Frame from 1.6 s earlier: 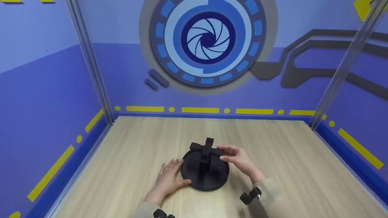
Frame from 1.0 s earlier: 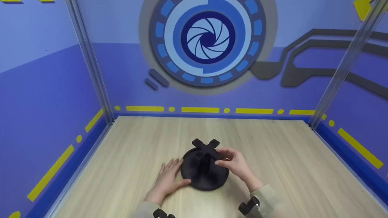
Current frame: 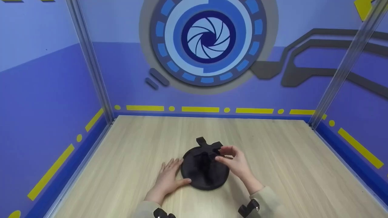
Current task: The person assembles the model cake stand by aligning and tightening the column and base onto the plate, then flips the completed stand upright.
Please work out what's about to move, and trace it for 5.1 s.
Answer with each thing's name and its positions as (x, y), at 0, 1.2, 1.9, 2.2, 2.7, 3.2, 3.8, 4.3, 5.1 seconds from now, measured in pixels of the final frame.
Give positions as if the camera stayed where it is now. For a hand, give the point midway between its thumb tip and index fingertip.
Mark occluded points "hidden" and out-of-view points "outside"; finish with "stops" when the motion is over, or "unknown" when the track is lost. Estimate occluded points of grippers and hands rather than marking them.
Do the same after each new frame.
right hand: (220, 155) (222, 150) (221, 155) (219, 157) (216, 159) (214, 161) (224, 147) (221, 147) (221, 153)

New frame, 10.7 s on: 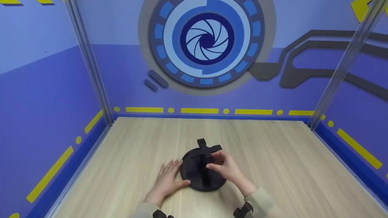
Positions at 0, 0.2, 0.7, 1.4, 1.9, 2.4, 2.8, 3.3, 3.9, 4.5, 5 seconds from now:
right hand: (211, 163) (214, 160) (223, 146) (222, 149) (222, 153) (220, 156) (218, 159) stops

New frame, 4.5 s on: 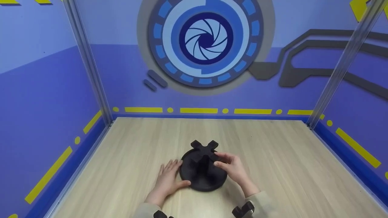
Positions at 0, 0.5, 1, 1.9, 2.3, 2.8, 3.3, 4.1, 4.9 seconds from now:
black cross-shaped base with column: (205, 150) (205, 150) (205, 150) (205, 150) (205, 150) (206, 143) (205, 138) (203, 132) hidden
round black cake stand plate: (204, 170) (204, 170) (204, 170) (204, 170) (203, 170) (204, 164) (204, 162) (205, 154) (204, 155)
right hand: (216, 160) (218, 160) (227, 170) (225, 173) (224, 174) (225, 169) (227, 165) (230, 157) (231, 151)

